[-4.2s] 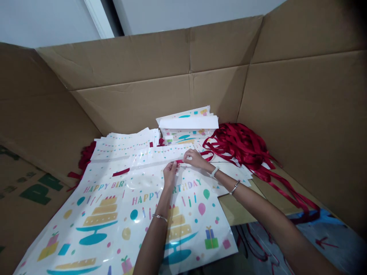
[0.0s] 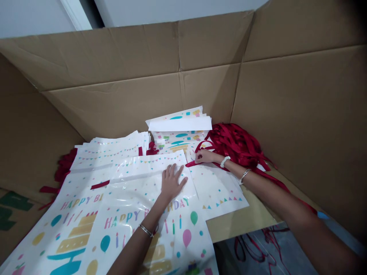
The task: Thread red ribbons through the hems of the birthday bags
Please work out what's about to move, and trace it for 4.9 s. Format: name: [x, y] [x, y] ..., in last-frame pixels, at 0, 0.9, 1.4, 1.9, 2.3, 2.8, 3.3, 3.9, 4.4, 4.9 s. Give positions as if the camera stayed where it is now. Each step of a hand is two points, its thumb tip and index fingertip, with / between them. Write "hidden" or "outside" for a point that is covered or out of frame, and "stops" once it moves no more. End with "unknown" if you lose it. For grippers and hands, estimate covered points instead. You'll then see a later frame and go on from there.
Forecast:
left hand: [185, 177]/[183, 166] [185, 177]/[183, 166] [184, 177]/[182, 165] [184, 177]/[182, 166] [184, 177]/[182, 165] [189, 174]/[191, 167] [197, 163]/[195, 161] [190, 161]/[193, 162] [193, 162]/[191, 160] [191, 161]/[192, 163]
right hand: [195, 163]/[198, 163] [223, 157]/[219, 156] [209, 159]/[208, 162] [210, 160]/[208, 161] [198, 160]/[199, 164] [200, 159]/[195, 158] [196, 156]/[194, 153] [194, 157]/[194, 158] unknown

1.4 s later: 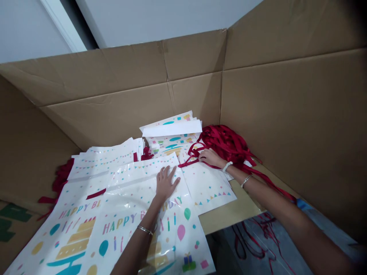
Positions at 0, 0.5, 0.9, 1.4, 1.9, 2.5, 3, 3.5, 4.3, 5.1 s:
left hand: [178, 178]/[176, 167] [178, 178]/[176, 168] [178, 178]/[175, 167] [182, 174]/[184, 168] [189, 164]/[187, 162] [183, 163]/[185, 163] [185, 164]/[184, 162] [184, 163]/[184, 164] [181, 164]/[183, 166] [180, 165]/[179, 168]
right hand: [200, 159]/[200, 162] [201, 161]/[199, 161] [190, 161]/[191, 165] [192, 161]/[188, 159] [187, 157]/[185, 155] [186, 158]/[186, 159] unknown

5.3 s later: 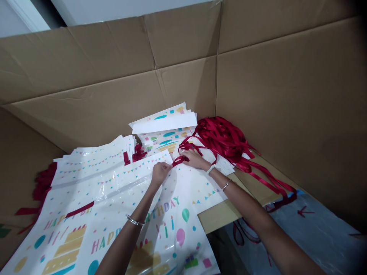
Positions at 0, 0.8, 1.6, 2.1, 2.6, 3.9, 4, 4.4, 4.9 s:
white Happy Birthday bag: [143, 223] [144, 221] [146, 222] [144, 222] [145, 223] [146, 220] [146, 219] stops
red ribbon: [178, 161] [173, 167] stops
left hand: [170, 166]/[170, 170] [167, 175]/[167, 176] [167, 175]/[167, 177] [166, 175]/[167, 177] [166, 176]/[167, 178] [170, 174]/[171, 176] stops
right hand: [183, 162]/[180, 159] [194, 157]/[193, 159] [198, 159]/[198, 160] [198, 159]/[199, 161] [188, 167]/[187, 165] [173, 160]/[174, 163] [168, 160]/[174, 163] [166, 160]/[175, 161] unknown

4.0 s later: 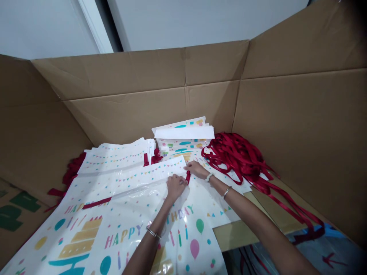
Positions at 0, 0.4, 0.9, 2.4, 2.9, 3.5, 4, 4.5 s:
white Happy Birthday bag: [158, 223] [160, 220] [159, 222] [162, 219] [162, 228] [162, 238] [160, 239] [161, 235]
left hand: [185, 181]/[185, 183] [184, 180]/[183, 183] [183, 181]/[183, 182] [182, 176]/[189, 170] [169, 175]/[174, 168] [114, 196]/[109, 206] [113, 198]/[108, 206] [128, 182]/[132, 180]

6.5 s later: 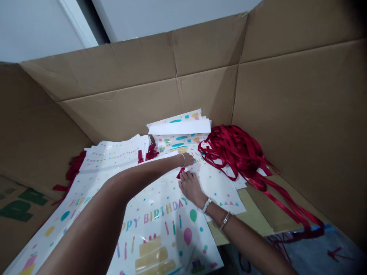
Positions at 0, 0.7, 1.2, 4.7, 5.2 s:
white Happy Birthday bag: [155, 223] [154, 228] [154, 229] [172, 214] [171, 214]
red ribbon: [181, 173] [182, 172] [180, 174] [194, 166] [194, 166]
thin metal threading rod: hidden hidden hidden [99, 165] [179, 160]
left hand: [190, 162]/[191, 166] [107, 197]/[104, 202] [100, 197]/[98, 201] [77, 167]/[78, 168] [125, 177]/[125, 178]
right hand: [179, 181]/[180, 178] [180, 181]/[180, 177] [180, 182]/[180, 176] [195, 171]/[195, 168] [196, 170]/[195, 168]

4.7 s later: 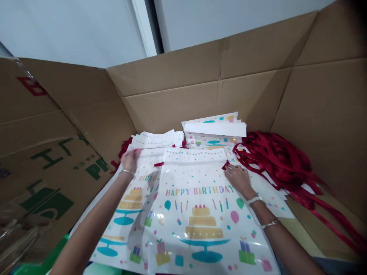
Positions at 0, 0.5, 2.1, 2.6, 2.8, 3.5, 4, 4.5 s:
thin metal threading rod: [150, 148] [209, 158] stops
left hand: [134, 147]/[134, 148] [163, 163]/[162, 164] [159, 163]/[156, 161] [159, 163]/[157, 161] [158, 162]/[157, 163] [156, 162]/[155, 165] [154, 163]/[153, 167] [149, 162]/[146, 164]

